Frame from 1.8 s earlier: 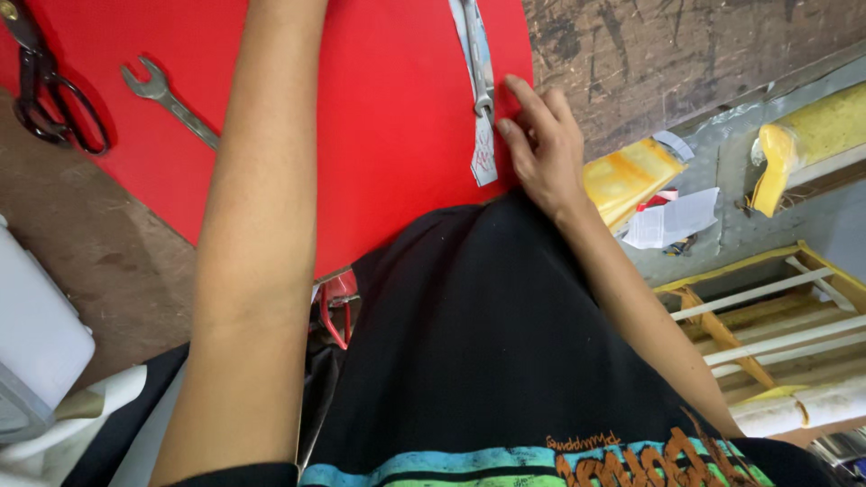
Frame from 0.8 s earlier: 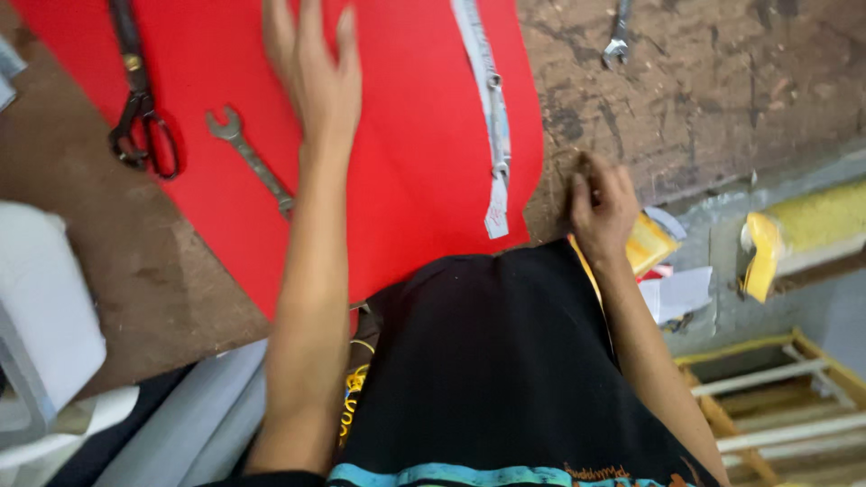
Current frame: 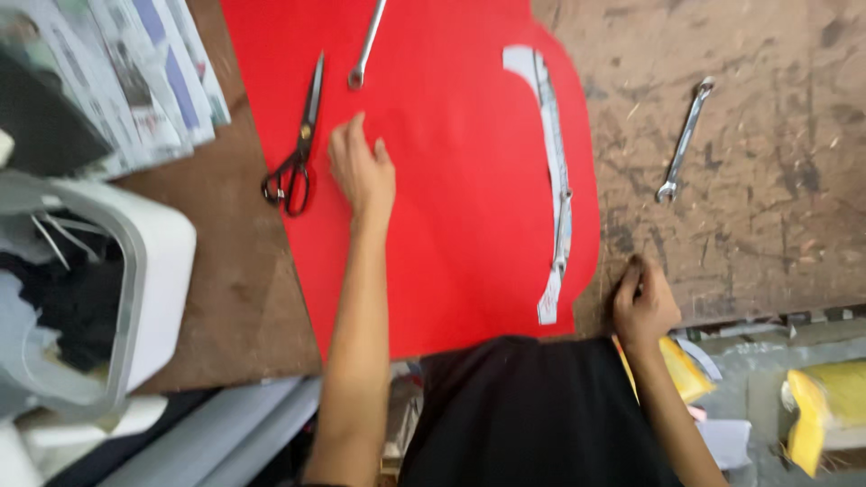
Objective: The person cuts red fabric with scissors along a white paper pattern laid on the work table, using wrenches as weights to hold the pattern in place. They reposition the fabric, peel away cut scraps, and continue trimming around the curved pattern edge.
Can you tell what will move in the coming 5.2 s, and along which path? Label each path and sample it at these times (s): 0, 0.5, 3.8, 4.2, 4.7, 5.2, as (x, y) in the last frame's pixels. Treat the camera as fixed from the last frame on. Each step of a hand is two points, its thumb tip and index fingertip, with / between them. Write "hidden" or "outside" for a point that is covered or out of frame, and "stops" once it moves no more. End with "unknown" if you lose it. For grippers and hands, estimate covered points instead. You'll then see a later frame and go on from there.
large silver wrench: (369, 41) (369, 41) (561, 130) (566, 132) (578, 155) (578, 155)
left hand: (378, 139)/(354, 107) (372, 59)/(366, 58) (526, 128)/(520, 106) (535, 170)/(545, 139) (532, 203)/(538, 176) (535, 327)/(547, 305)
right hand: (634, 264)/(638, 256) (625, 259)/(629, 250) (551, 168)/(567, 167) (552, 165)/(567, 166) (601, 199)/(609, 195) (568, 298)/(584, 284)

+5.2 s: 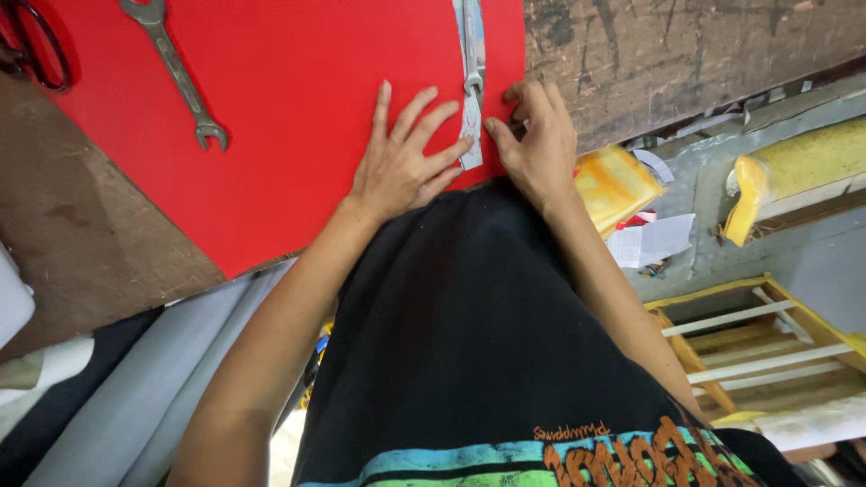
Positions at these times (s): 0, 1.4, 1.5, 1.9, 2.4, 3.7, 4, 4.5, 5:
small silver wrench: (471, 41) (471, 41) (471, 41) (471, 41) outside outside stops
curved white paper pattern: (471, 108) (471, 108) (471, 108) (471, 108) (471, 108) outside outside outside outside
left hand: (458, 171)/(468, 140) (444, 7)/outside (446, 12)/outside (451, 31)/outside (444, 30)/outside outside outside outside outside
right hand: (492, 124)/(510, 100) (496, 17)/outside (497, 44)/(502, 23) (504, 84)/(511, 48) (475, 31)/(489, 9) (455, 17)/(477, 0) (453, 21)/outside (450, 8)/outside outside

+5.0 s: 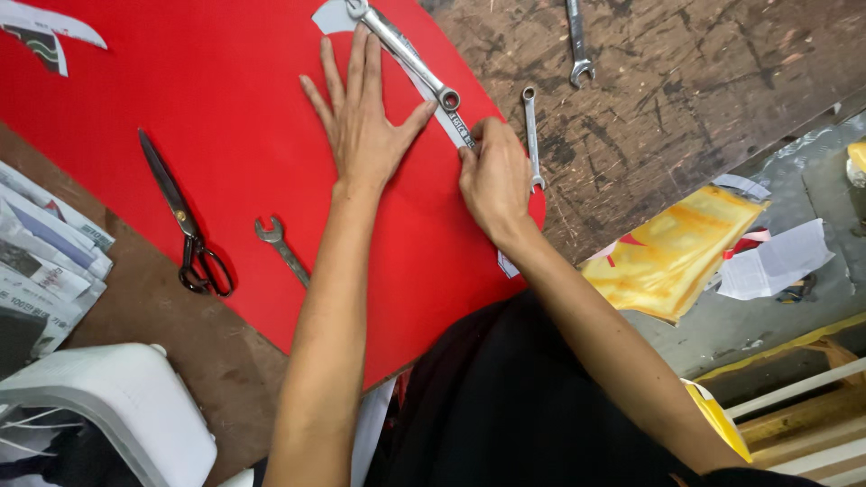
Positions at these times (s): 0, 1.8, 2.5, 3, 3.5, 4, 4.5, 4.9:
large silver wrench: (403, 54) (403, 54) (403, 54) (403, 54) (403, 54) (390, 24) (412, 57) (395, 38)
curved white paper pattern: (459, 133) hidden hidden hidden (469, 179) stops

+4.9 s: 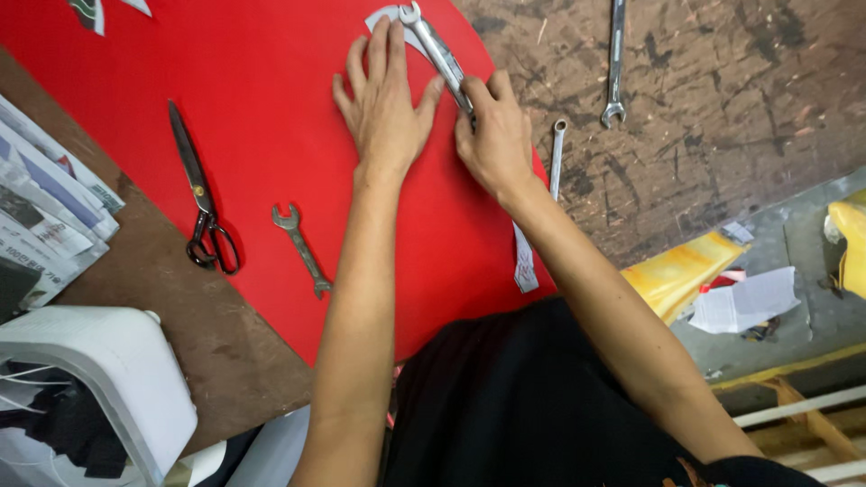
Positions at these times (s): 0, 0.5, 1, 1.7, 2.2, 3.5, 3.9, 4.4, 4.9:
small silver wrench: (556, 162) (556, 162) (556, 162) (553, 153) (524, 219) (499, 249) stops
large silver wrench: (438, 60) (410, 85) stops
white marking pencil: hidden hidden (567, 295) (557, 264) (549, 241) (602, 249) (598, 245) (594, 239) (612, 172)
left hand: (441, 88)/(392, 23) (467, 133)/(438, 85) (521, 268)/(513, 213) (520, 276)/(517, 206) (522, 268)/(515, 199) (508, 250)/(503, 209) (513, 266)/(505, 210) (505, 261)/(503, 216) (473, 263)/(467, 232)
right hand: (466, 112)/(464, 83) (502, 228)/(506, 194) (545, 279)/(547, 250) (552, 172)/(564, 159) (530, 229)/(534, 221) (577, 231)/(593, 235) (538, 256)/(571, 243) (565, 229)/(579, 223) (632, 33)/outside

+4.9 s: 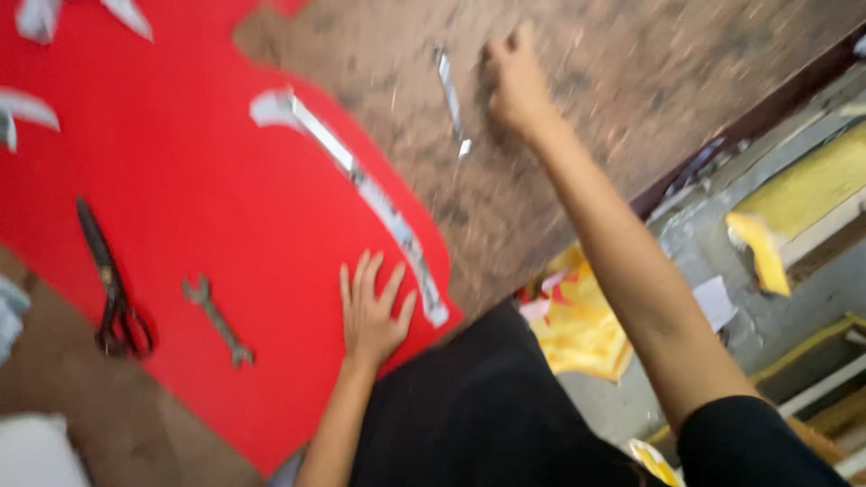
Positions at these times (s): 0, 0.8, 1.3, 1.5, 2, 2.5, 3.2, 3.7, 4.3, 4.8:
black tailor scissors: (111, 291) (111, 291) (111, 291) (111, 291) (147, 304) (379, 295) (505, 368) (493, 366) stops
white marking pencil: (512, 190) (508, 70) (508, 70) (508, 70) hidden hidden hidden hidden hidden hidden
left hand: (411, 297)/(399, 267) (297, 228)/(260, 212) (209, 308)/(175, 306) (128, 293)/(84, 285) (160, 319)/(159, 297) (372, 315)/(392, 305) (421, 316)/(403, 275) (424, 319)/(407, 277) stops
right hand: (497, 80)/(481, 38) outside (551, 22)/(545, 5) (534, 125)/(536, 101) (404, 377)/(399, 360) (428, 350)/(395, 339) (526, 421)/(512, 406) (512, 417)/(502, 402) (516, 412)/(506, 394) (518, 416)/(507, 402)

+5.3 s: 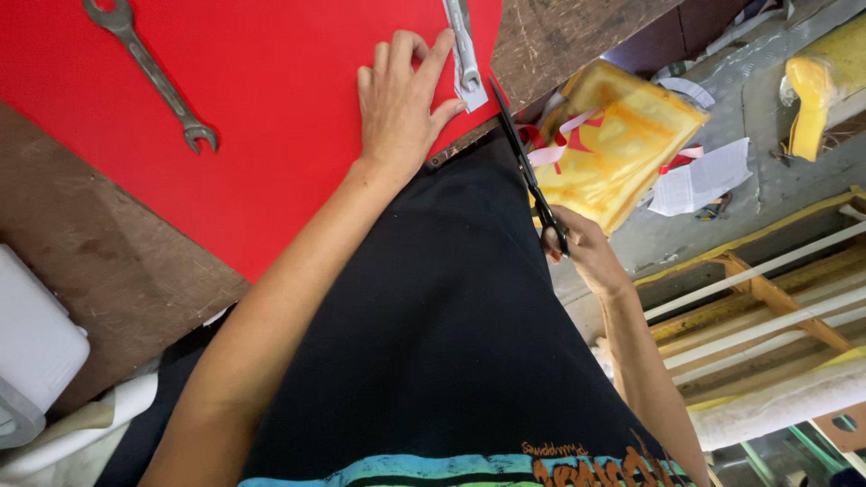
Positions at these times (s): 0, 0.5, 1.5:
black tailor scissors: (529, 173) (521, 170) (501, 148)
right hand: (544, 231)/(533, 216) (533, 226)/(521, 213) (507, 207)/(496, 192)

